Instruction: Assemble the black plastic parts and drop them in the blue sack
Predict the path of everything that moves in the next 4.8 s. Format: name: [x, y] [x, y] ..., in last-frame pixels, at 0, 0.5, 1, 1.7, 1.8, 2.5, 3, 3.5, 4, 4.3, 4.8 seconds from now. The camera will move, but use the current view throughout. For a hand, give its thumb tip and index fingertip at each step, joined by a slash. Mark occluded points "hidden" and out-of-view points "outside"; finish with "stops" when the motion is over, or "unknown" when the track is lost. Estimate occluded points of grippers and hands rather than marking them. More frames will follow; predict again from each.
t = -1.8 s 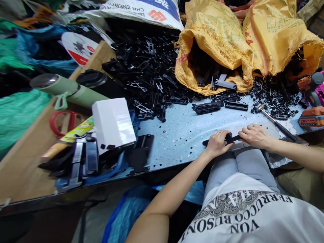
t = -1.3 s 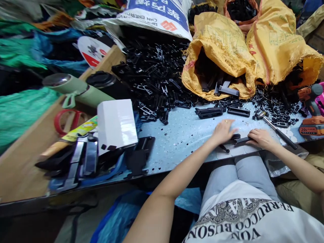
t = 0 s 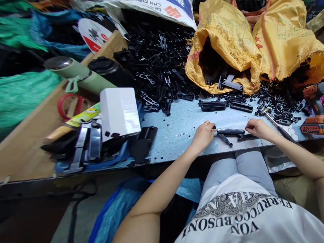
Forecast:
black plastic folding assembly: [230, 134] [231, 133] [242, 148] [219, 116] [211, 113] stops
black plastic folding assembly: [241, 107] [241, 107] [241, 107] [237, 106] [239, 109] [252, 116] [242, 126] [243, 122] [246, 124] [244, 122] [242, 124]
left hand: [214, 130]/[216, 128] [223, 135]/[225, 128] [237, 142]/[232, 145] [226, 123]/[219, 114] [223, 111]/[218, 103] [235, 107]/[236, 101] [229, 122]/[231, 117] [233, 126]/[236, 118] [238, 127]/[241, 121] [238, 123]/[240, 114] [235, 127]/[239, 117]
right hand: [247, 129]/[247, 131] [245, 138]/[241, 131] [257, 149]/[259, 144] [239, 110]/[240, 109] [244, 110]/[247, 110] [247, 123]/[249, 114] [240, 119]/[236, 113] [241, 127]/[238, 114] [244, 130]/[241, 118] [243, 127]/[242, 113] [239, 132]/[241, 116]

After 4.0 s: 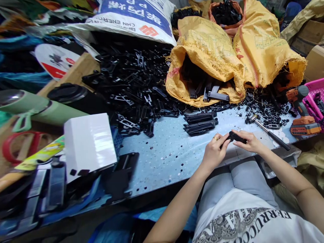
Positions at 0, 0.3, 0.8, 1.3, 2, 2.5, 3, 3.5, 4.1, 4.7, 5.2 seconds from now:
black plastic folding assembly: [236, 137] [233, 137] [231, 139] [231, 153] [223, 151] [227, 154] [226, 151] [227, 144] [224, 142] [225, 140] [226, 140]
left hand: [228, 142]/[230, 135] [227, 139]/[228, 129] [225, 143]/[227, 132] [230, 157]/[239, 150] [227, 135]/[226, 133] [238, 167]/[234, 146] [231, 156]/[227, 142] [230, 137]/[229, 133] [216, 144]/[218, 141] [215, 141]/[214, 131] [260, 157]/[247, 135]
right hand: [235, 144]/[230, 131] [233, 142]/[231, 127] [229, 148]/[230, 131] [268, 98]/[269, 91] [237, 151]/[239, 149] [241, 159]/[244, 155] [237, 153]/[238, 150] [235, 145]/[238, 142] [233, 140]/[237, 140] [239, 138]/[239, 129] [269, 130]/[270, 133]

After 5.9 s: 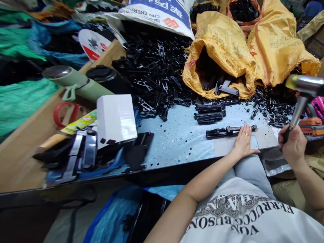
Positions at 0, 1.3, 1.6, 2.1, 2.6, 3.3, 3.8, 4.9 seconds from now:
black plastic folding assembly: [230, 131] [229, 140] [231, 141] [234, 141] [231, 141] [233, 140] [233, 141] [213, 127]
small hammer with black grip: [299, 109] [271, 129] stops
left hand: [261, 153]/[251, 129] [233, 145]/[229, 134] [234, 143]/[230, 134] [240, 138]/[238, 128] unknown
right hand: [283, 133]/[274, 138] [240, 139]/[242, 135] [241, 140]/[243, 135] [245, 143]/[249, 139] [252, 109]/[252, 108] [248, 135]/[247, 136] [247, 144]/[243, 138] [227, 98]/[227, 92]

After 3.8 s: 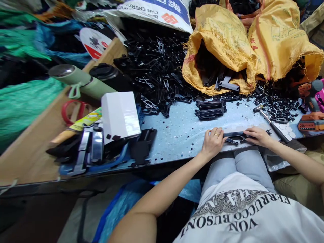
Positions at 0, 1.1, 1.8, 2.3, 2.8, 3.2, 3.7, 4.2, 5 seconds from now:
black plastic folding assembly: [233, 136] [213, 122] [209, 122] stops
black plastic folding assembly: [229, 86] [225, 86] [248, 119] [234, 118] [240, 126] [239, 124] [238, 131] [238, 136] [237, 136]
left hand: [227, 138]/[227, 132] [223, 124]/[218, 114] [232, 105]/[231, 106] [227, 126]/[226, 123] [232, 127]/[233, 119] [233, 127]/[234, 119] [230, 129]/[228, 121] [237, 138]/[246, 134] [238, 140]/[241, 131]
right hand: [246, 138]/[243, 133] [226, 93]/[226, 86] [252, 123]/[248, 115] [233, 122]/[234, 113] [236, 124]/[232, 115] [238, 126]/[233, 115] [238, 121]/[234, 114] [278, 87]/[280, 80] [251, 145]/[253, 142]

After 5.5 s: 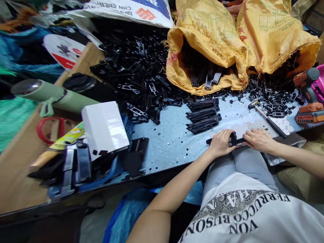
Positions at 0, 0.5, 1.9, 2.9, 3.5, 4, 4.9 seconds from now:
black plastic folding assembly: [232, 139] [233, 139] [227, 136] [219, 138] [219, 140] [219, 139] [234, 136]
left hand: [238, 146]/[234, 133] [238, 145]/[234, 136] [211, 134]/[213, 132] [227, 144]/[226, 146] [228, 141]/[225, 144] [226, 142]/[223, 143] [235, 140]/[231, 133]
right hand: [243, 143]/[246, 140] [243, 140]/[246, 136] [241, 119]/[239, 118] [217, 142]/[211, 133] [217, 136]/[210, 133] [222, 142]/[216, 134] [246, 138]/[253, 132]

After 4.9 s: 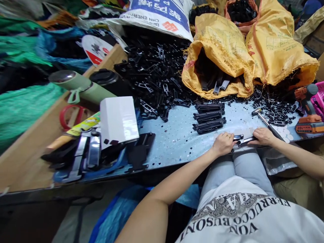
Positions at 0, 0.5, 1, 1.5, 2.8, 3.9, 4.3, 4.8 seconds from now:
black plastic folding assembly: [237, 139] [235, 187] [218, 149] [211, 133] stops
black plastic folding assembly: hidden hidden hidden [220, 84] [241, 132] [238, 135] [235, 141] [234, 139]
left hand: [238, 143]/[235, 136] [219, 182]/[230, 184] [224, 160]/[221, 141] [200, 117]/[199, 110] [229, 149]/[233, 143] [232, 136]/[234, 127] [229, 143]/[228, 131] [230, 141]/[233, 135]
right hand: [249, 143]/[255, 138] [251, 180]/[247, 178] [212, 131]/[209, 125] [224, 86]/[222, 85] [240, 134]/[238, 127] [239, 137]/[235, 125] [248, 114]/[246, 109] [277, 93]/[279, 91]

